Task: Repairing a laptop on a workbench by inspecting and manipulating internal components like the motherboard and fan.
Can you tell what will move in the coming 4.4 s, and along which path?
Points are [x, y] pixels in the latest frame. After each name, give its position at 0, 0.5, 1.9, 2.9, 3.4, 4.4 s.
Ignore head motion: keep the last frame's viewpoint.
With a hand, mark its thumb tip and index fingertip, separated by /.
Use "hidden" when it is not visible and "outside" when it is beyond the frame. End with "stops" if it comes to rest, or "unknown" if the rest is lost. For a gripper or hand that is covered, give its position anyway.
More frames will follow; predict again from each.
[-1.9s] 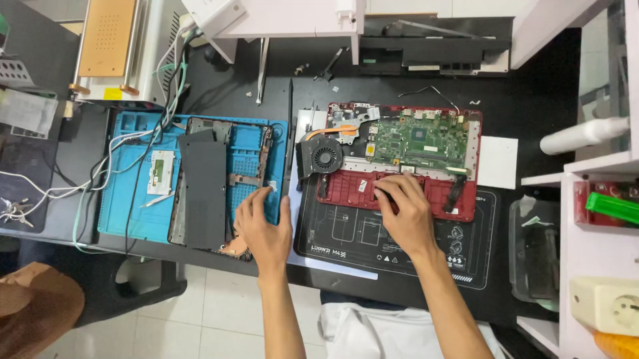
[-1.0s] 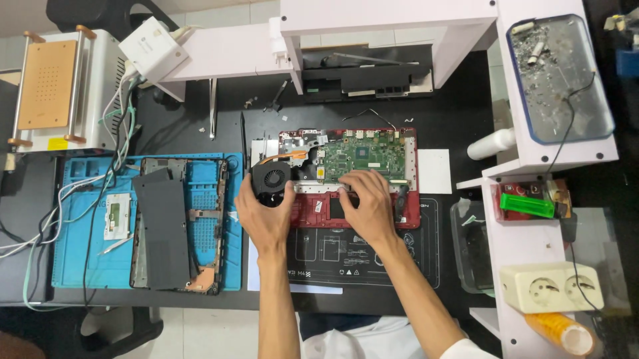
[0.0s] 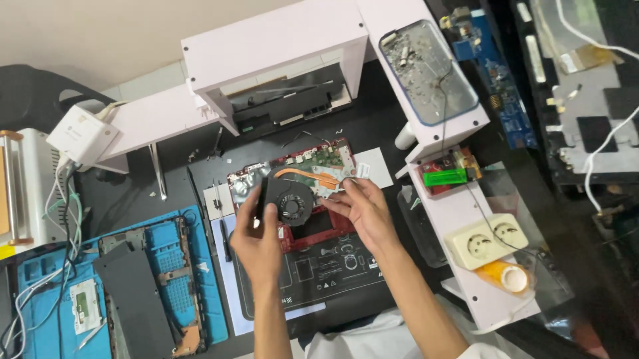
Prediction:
black cooling fan with copper heat pipe: [298, 197] [428, 65] hidden hidden hidden hidden
green laptop motherboard: [318, 160] [318, 160] [318, 160] [311, 183] [304, 183] [301, 179]
left hand: [274, 204]/[259, 185] [373, 34]/[369, 14] [282, 208]/[270, 197] [283, 217]/[270, 208] [276, 218]/[264, 211] [274, 220]/[261, 213]
right hand: [350, 179]/[338, 177] [480, 180]/[504, 108] [347, 187]/[362, 163] [341, 198]/[353, 172] [343, 202]/[344, 177] [347, 186]/[342, 173]

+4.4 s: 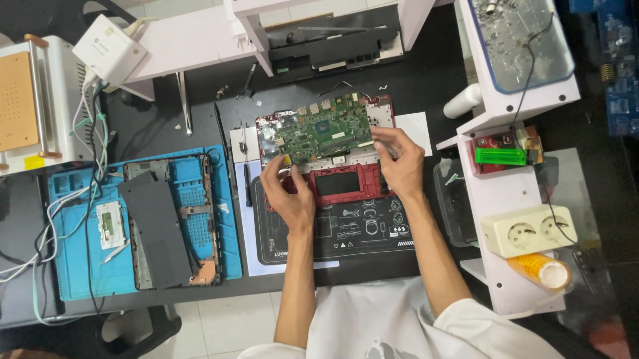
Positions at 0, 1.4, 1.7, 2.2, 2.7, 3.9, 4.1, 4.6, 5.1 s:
green laptop motherboard: [324, 131] [300, 126] [300, 127] [299, 128] [298, 127] stops
left hand: [293, 168]/[280, 157] [264, 143]/[251, 129] [265, 146]/[252, 133] stops
right hand: [376, 144]/[374, 129] [358, 140]/[346, 129] [349, 143]/[345, 131] [345, 142]/[342, 130] [347, 143]/[342, 131] [343, 145]/[339, 134] [346, 149]/[339, 135] [340, 151]/[336, 139] [340, 150]/[335, 136]

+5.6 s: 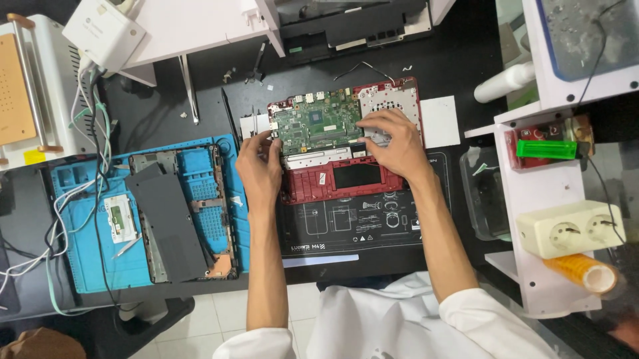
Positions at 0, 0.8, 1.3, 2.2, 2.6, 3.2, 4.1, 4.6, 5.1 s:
left hand: [277, 142]/[270, 133] [279, 145]/[271, 133] [278, 144]/[271, 134] [278, 149]/[272, 140] [280, 148]/[272, 142] [311, 159]/[298, 133] [310, 159]/[296, 134] [307, 162]/[293, 136] [211, 209]/[162, 209]
right hand: [363, 142]/[360, 126] [368, 140]/[361, 126] [367, 144]/[363, 131] [420, 132]/[432, 102] [419, 136]/[433, 107] [419, 146]/[424, 129] [357, 136]/[358, 116] [356, 139]/[358, 117] [343, 144]/[344, 120]

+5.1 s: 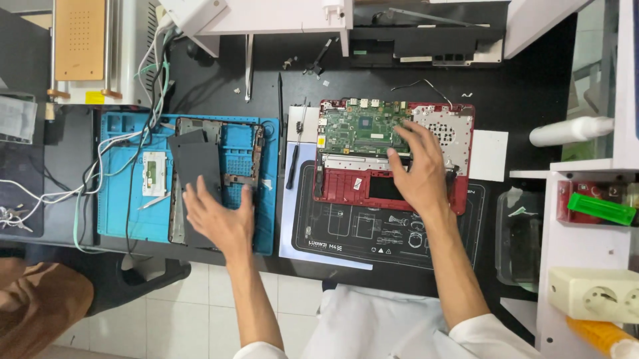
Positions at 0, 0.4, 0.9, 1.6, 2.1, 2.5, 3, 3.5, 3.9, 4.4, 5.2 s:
dark gray laptop cover panels: [198, 184] [196, 186] [180, 188] [232, 188] [231, 194] [233, 192] [225, 184] [218, 181] [236, 184] [239, 190] [238, 193]
black-handled screwdriver: [297, 149] [297, 149] [297, 149] [297, 149] [297, 149] [297, 149] [297, 149] [297, 149] [297, 149] [297, 149] [307, 121]
left hand: [247, 186]/[202, 175] [225, 202]/[176, 197] [201, 216]/[168, 202] [248, 213]/[204, 194] [262, 224]/[239, 197] [252, 218]/[232, 186] [247, 212]/[207, 168] [244, 213]/[208, 176] [257, 211]/[227, 177] [273, 197]/[249, 169] [303, 144]/[298, 142]
right hand: [390, 153]/[398, 129] [284, 217]/[278, 203] [260, 231]/[263, 200] [265, 229]/[261, 202] [278, 232]/[274, 205] [336, 188]/[331, 173] [356, 187]/[350, 170] [417, 155]/[415, 144] [446, 154]/[449, 141] [395, 171]/[400, 146] [396, 142]/[401, 123]

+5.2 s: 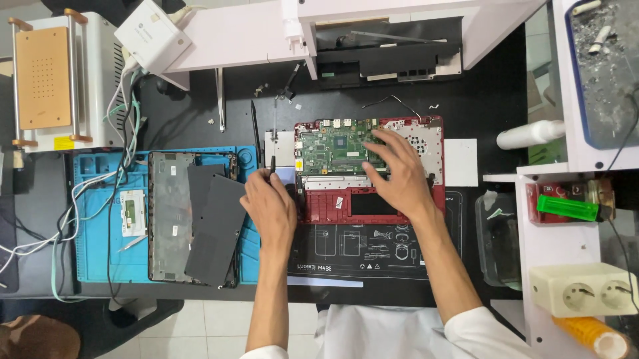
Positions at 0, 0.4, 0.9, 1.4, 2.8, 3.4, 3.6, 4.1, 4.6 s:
black-handled screwdriver: [273, 162] [307, 141] [304, 141] [330, 176] [352, 190] [346, 188] [345, 185] [325, 184] [334, 185]
left hand: [276, 176]/[271, 173] [299, 164]/[302, 159] [297, 164]/[298, 161] [313, 187]/[316, 181] [337, 194]/[333, 204] [343, 188]/[332, 198] [350, 189]/[335, 197] [311, 192]/[306, 189] [320, 198]/[316, 192]
right hand: [366, 164]/[369, 145] [341, 172]/[335, 147] [339, 177]/[337, 145] [368, 176]/[368, 152] [387, 182]/[398, 171] [380, 183]/[380, 178] [380, 183]/[382, 178] [395, 172]/[396, 170] [394, 177]/[393, 171]

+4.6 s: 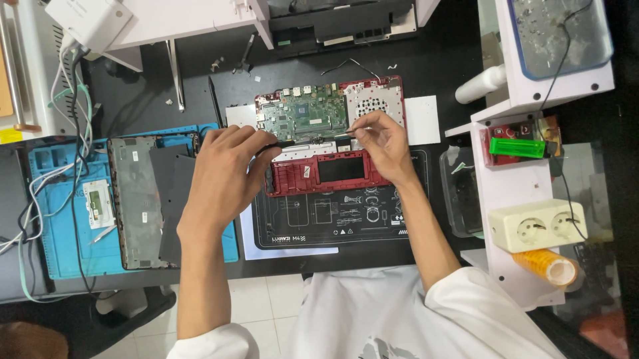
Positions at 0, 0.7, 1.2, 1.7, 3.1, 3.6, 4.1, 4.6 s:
black-handled screwdriver: [294, 144] [296, 144] [266, 142] [301, 124] [336, 127] [336, 126] [331, 128] [326, 128]
left hand: [274, 151]/[271, 145] [278, 150]/[275, 144] [247, 149]/[244, 147] [286, 144]/[284, 144] [320, 147]/[330, 143] [322, 146]/[329, 137] [318, 145]/[330, 139] [317, 146]/[327, 144]
right hand: [355, 133]/[354, 128] [349, 135]/[351, 130] [331, 150]/[329, 132] [353, 145]/[352, 135] [358, 145]/[358, 114] [356, 146]/[359, 113] stops

